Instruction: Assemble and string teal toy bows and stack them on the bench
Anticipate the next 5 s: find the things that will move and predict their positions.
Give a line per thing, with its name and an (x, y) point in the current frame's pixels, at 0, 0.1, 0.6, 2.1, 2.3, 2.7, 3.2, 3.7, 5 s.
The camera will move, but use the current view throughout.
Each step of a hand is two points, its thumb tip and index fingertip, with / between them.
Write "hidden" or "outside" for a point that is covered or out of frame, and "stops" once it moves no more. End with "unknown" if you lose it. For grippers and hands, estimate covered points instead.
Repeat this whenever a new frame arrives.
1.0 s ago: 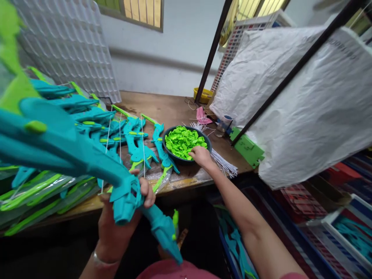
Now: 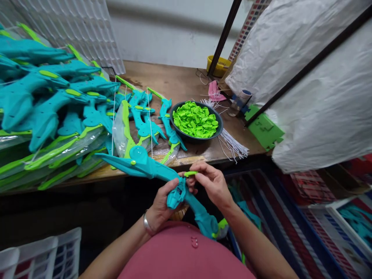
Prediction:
teal toy bow with green limbs: (177, 191) (178, 192) (180, 202) (182, 197) (183, 196) (186, 197) (189, 204) (191, 201) (142, 192)
green oval plastic insert: (191, 174) (191, 180) (185, 200) (186, 193) (187, 190) (191, 193) (193, 199) (196, 199) hidden
left hand: (179, 178)/(186, 176) (179, 179)/(186, 178) (181, 185)/(185, 185) (183, 179)/(184, 180) (186, 176)/(186, 181) (181, 192)/(189, 186) (185, 205)/(192, 198) (188, 201)/(193, 197) (147, 167)/(149, 157)
right hand: (195, 174)/(193, 173) (195, 181)/(196, 182) (189, 203)/(187, 201) (177, 216)/(183, 194) (175, 209)/(187, 191) (183, 206)/(191, 193) (189, 215)/(193, 206) (191, 214)/(198, 211) (225, 154)/(227, 156)

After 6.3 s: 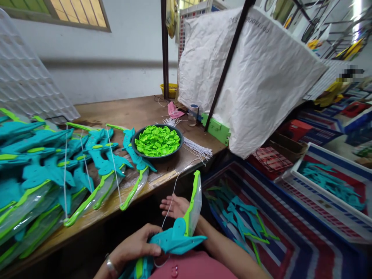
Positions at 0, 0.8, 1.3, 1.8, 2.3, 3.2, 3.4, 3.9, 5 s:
teal toy bow with green limbs: (150, 253) (142, 259) (140, 265) (143, 260) (143, 261) (161, 243) (161, 245) (161, 237) (143, 226)
white bowstring: (172, 198) (192, 203) (204, 206) (192, 209) (192, 209) (198, 206) (197, 206) (211, 215) hidden
left hand: (161, 253)/(163, 240) (163, 247)/(161, 245) (163, 252)/(163, 249) (164, 250)/(163, 248) (164, 250)/(163, 249) (89, 262)/(73, 256) outside (108, 252)/(106, 253) (144, 245)/(142, 248)

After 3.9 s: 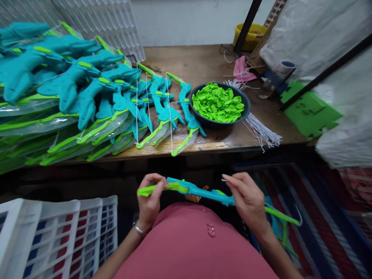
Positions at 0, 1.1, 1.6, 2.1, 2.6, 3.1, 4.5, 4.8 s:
teal toy bow with green limbs: (203, 193) (194, 176) (184, 188) (198, 198) (213, 206) (223, 207) (213, 205) (215, 206)
white bowstring: (273, 208) hidden hidden (248, 200) (211, 180) (208, 177) (202, 179) (205, 178)
left hand: (162, 180)/(160, 179) (196, 193)/(190, 193) (195, 187)/(193, 174) (192, 180)/(196, 161) (200, 176)/(201, 184) (202, 178)/(206, 184) (200, 174)/(196, 183) (201, 174)/(196, 184)
right hand: (231, 182)/(224, 177) (185, 201)/(177, 203) (188, 193)/(180, 185) (204, 176)/(198, 177) (221, 179)/(218, 183) (201, 178)/(208, 178) (205, 177)/(201, 178) (211, 173)/(211, 181)

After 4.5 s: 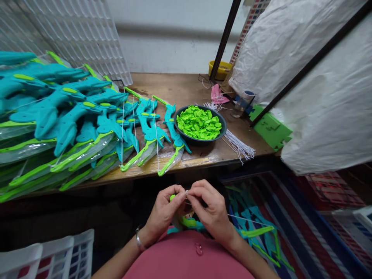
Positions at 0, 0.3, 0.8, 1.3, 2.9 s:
teal toy bow with green limbs: (199, 226) (200, 226) (198, 226) (207, 227) (81, 103)
white bowstring: (188, 198) (191, 197) (202, 209) (198, 205) (85, 101)
left hand: (186, 193)/(183, 202) (187, 193)/(183, 204) (187, 194)/(183, 205) (186, 194)/(182, 206) (83, 153)/(68, 150)
right hand: (190, 195)/(187, 197) (196, 191)/(197, 199) (187, 200)/(186, 199) (207, 201)/(205, 206) unknown

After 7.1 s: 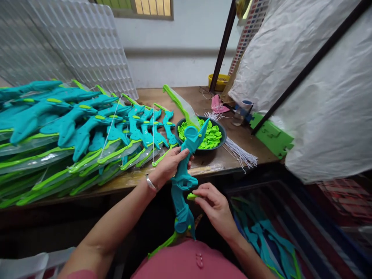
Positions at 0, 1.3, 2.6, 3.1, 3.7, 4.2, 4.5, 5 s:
teal toy bow with green limbs: (183, 180) (190, 182) (188, 185) (191, 188) (187, 196) (170, 187) (169, 189) (166, 188)
green oval plastic insert: (191, 197) (207, 188) (198, 191) (199, 195) (192, 203) hidden hidden hidden
left hand: (193, 149)/(190, 154) (179, 160)/(180, 154) (175, 170)/(178, 164) (174, 179)/(178, 172) (176, 184)/(174, 172) (162, 181)/(168, 171) (159, 181)/(170, 171) (159, 177)/(171, 164)
right hand: (196, 197)/(192, 195) (208, 192)/(206, 191) (204, 191)/(202, 191) (200, 196)/(202, 175) (193, 203)/(196, 192) (200, 159)/(196, 158) (196, 142)/(198, 139) (198, 143)/(200, 141)

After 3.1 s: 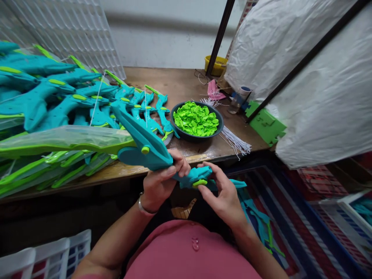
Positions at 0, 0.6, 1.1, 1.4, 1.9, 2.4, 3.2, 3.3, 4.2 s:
teal toy bow with green limbs: (193, 177) (188, 184) (170, 176) (169, 178) (166, 177) (166, 167) (187, 168) (187, 169) (196, 167)
green oval plastic insert: (200, 183) (192, 190) hidden hidden hidden hidden hidden hidden hidden
green oval plastic insert: hidden hidden hidden hidden hidden (205, 122) (196, 171) (197, 175) (200, 173)
left hand: (177, 168)/(181, 160) (178, 173)/(175, 160) (161, 170)/(167, 159) (158, 170)/(169, 160) (158, 166)/(171, 151) (173, 153)/(185, 152) (188, 174)/(190, 163) (190, 178)/(192, 163) (200, 177)/(200, 166)
right hand: (200, 184)/(203, 163) (193, 191)/(196, 180) (200, 147)/(195, 146) (192, 129)/(195, 126) (194, 131)/(196, 129) (198, 119)/(199, 121) (198, 173)/(193, 168) (200, 175)/(193, 173) (202, 176)/(203, 175)

